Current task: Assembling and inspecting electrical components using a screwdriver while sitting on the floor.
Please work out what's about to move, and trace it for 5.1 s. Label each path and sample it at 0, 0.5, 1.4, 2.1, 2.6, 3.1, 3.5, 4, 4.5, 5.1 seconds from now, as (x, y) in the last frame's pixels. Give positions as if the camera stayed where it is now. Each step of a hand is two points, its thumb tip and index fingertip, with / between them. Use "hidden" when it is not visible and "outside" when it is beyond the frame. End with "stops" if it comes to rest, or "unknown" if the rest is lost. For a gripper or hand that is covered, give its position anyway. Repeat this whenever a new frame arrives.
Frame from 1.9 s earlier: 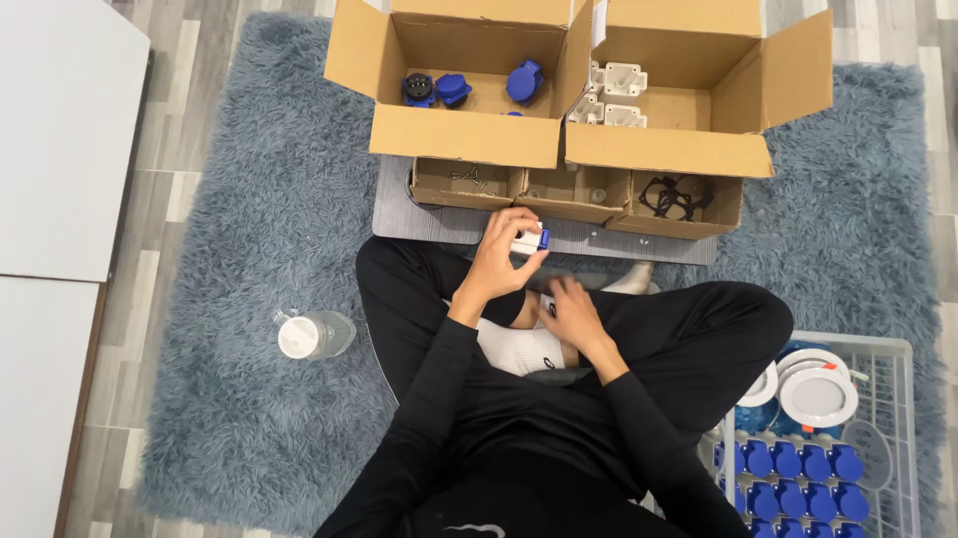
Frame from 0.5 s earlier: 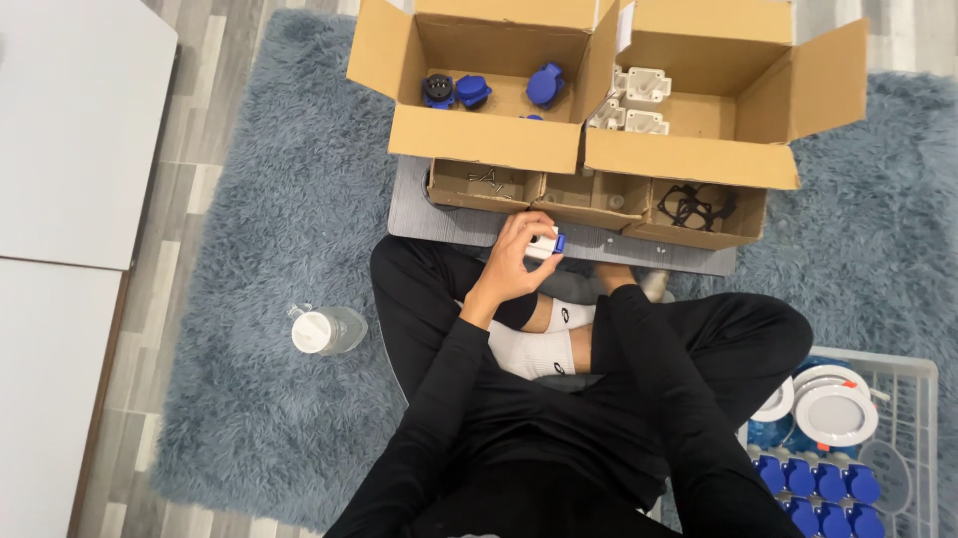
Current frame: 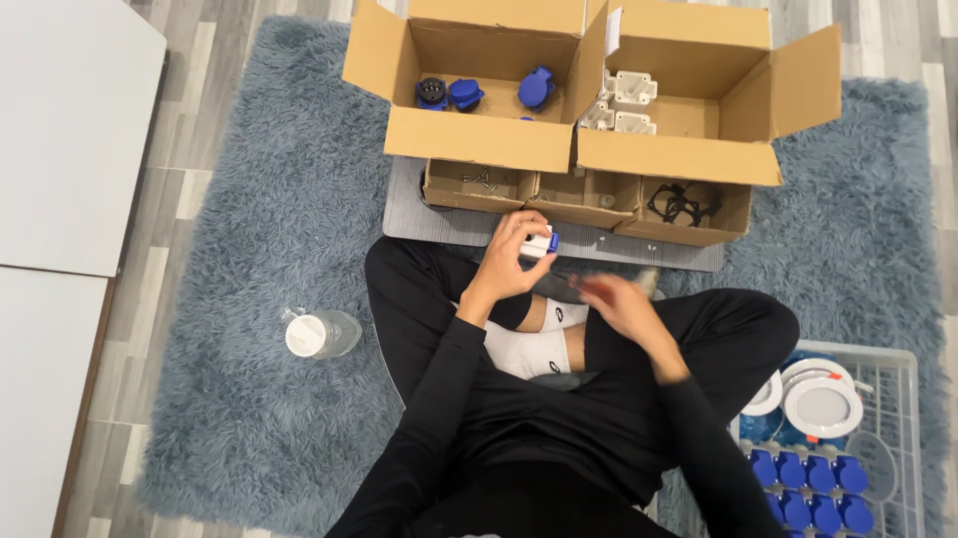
orange-handled screwdriver: (576, 281) (651, 296) (642, 284) stops
right hand: (581, 303)/(584, 283) (709, 300)/(701, 293) (696, 288)/(687, 281) (698, 288)/(691, 281) (695, 282)/(687, 276) (691, 282)/(681, 278) (690, 284)/(678, 279) (672, 289)/(668, 279) (679, 280)/(667, 281) (676, 278)/(668, 273)

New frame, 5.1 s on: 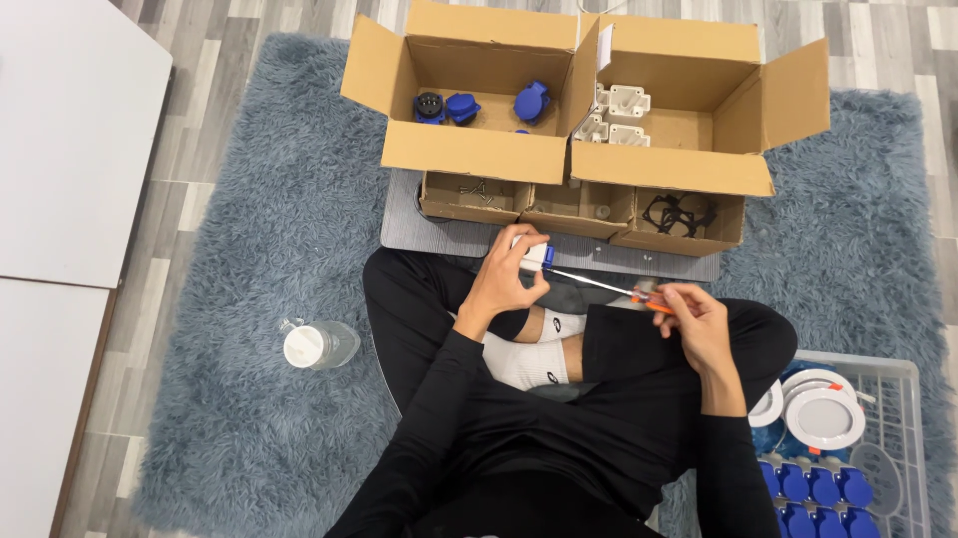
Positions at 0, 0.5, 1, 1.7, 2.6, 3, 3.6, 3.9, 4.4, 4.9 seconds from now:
right hand: (668, 289)/(660, 284) (672, 289)/(665, 284) (678, 283)/(661, 280) (673, 280)/(668, 272) (669, 290)/(676, 262) (677, 285)/(681, 276) (672, 290)/(675, 278) (676, 281)/(666, 277) (664, 297)/(673, 272) (673, 292)/(673, 283)

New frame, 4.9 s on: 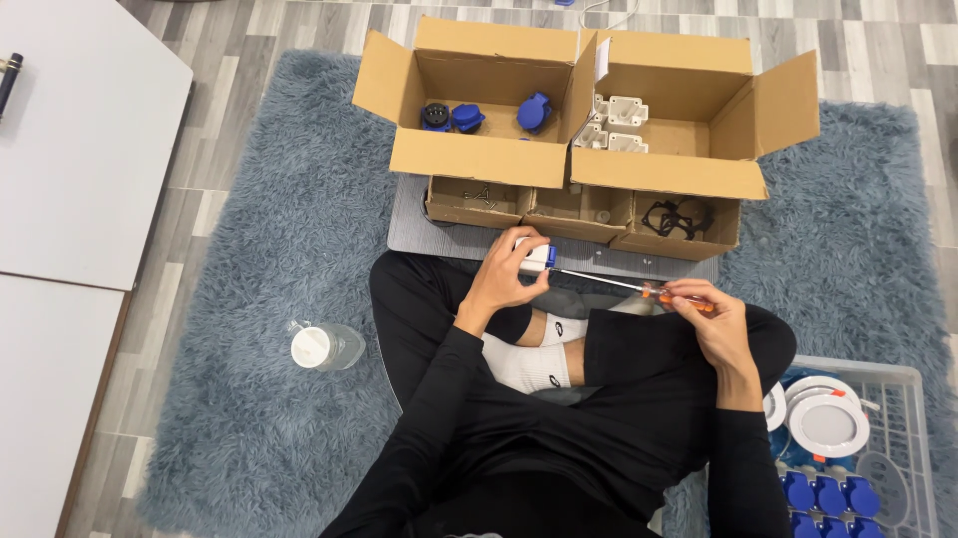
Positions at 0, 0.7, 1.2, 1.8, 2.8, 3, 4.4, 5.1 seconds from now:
left hand: (548, 272)/(549, 240) (547, 269)/(547, 239) (547, 254)/(551, 250) (538, 250)/(537, 239) (537, 279)/(553, 262) (542, 281)/(552, 263) (552, 263)/(554, 256) (551, 262)/(552, 257)

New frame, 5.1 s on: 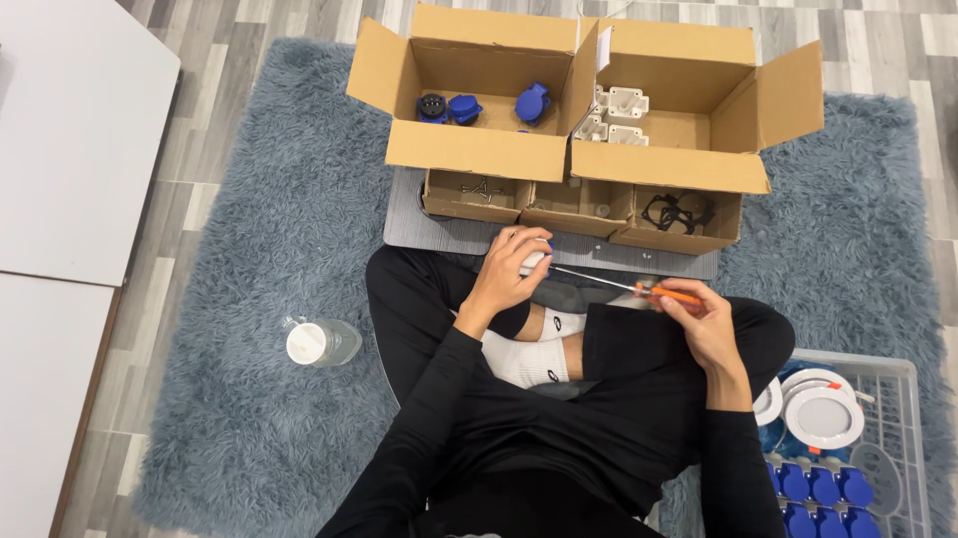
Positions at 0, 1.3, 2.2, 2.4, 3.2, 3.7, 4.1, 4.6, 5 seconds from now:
right hand: (660, 300)/(664, 282) (675, 281)/(656, 282) (666, 297)/(670, 278) (671, 286)/(658, 283) (662, 303)/(666, 285) (664, 304)/(667, 289) (673, 294)/(670, 282) (662, 299)/(665, 278) (671, 297)/(667, 286)

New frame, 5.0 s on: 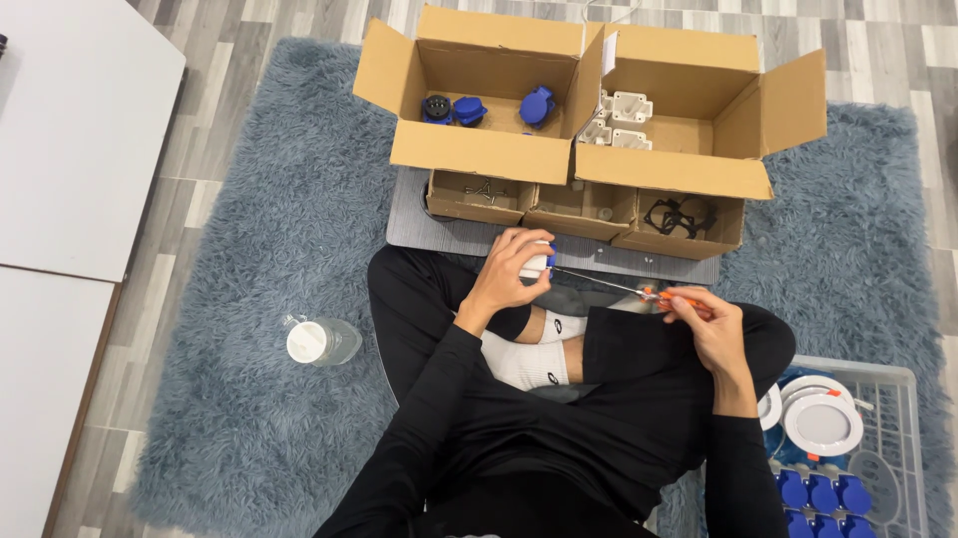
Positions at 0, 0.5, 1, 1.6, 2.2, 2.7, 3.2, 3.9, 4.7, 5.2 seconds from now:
left hand: (548, 273)/(553, 254) (552, 266)/(558, 250) (530, 227)/(534, 223) (551, 270)/(550, 229) (550, 275)/(557, 255) (555, 267)/(554, 261) (554, 268)/(556, 261) (549, 270)/(556, 264) stops
right hand: (673, 300)/(669, 289) (675, 303)/(677, 292) (690, 300)/(688, 289) (687, 295)/(683, 280) (695, 292)/(684, 284) (688, 292)/(680, 283) (675, 288)/(664, 285) (668, 294)/(669, 282) (671, 289)/(656, 283) (671, 297)/(660, 289)

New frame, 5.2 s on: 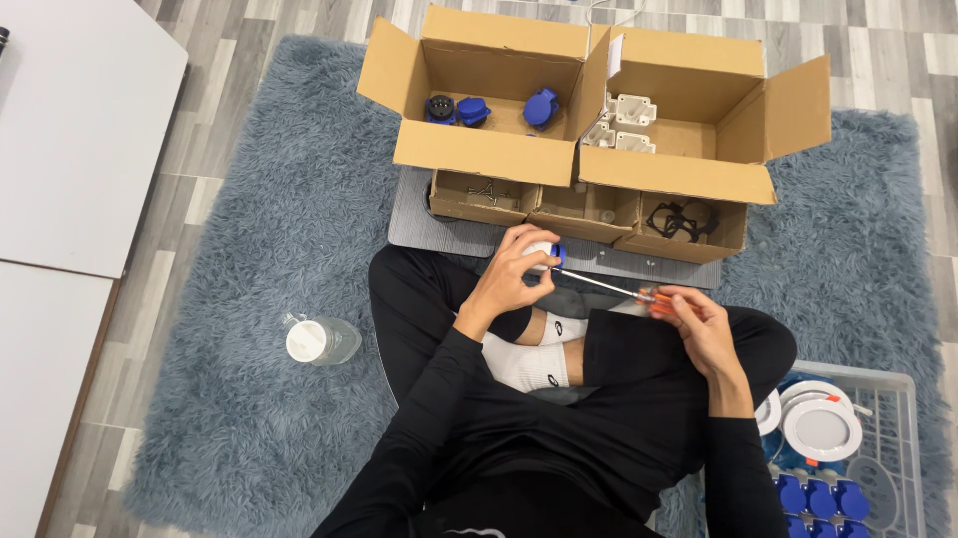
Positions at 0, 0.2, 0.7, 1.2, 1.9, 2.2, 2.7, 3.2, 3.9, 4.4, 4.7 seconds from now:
right hand: (674, 296)/(663, 288) (680, 296)/(668, 289) (684, 298)/(673, 290) (688, 301)/(675, 293) (688, 302)/(675, 295) (685, 305)/(673, 297) (689, 304)/(680, 297) (694, 301)/(680, 296) (693, 284)/(673, 281) (687, 286)/(673, 286) (684, 294)/(678, 286)

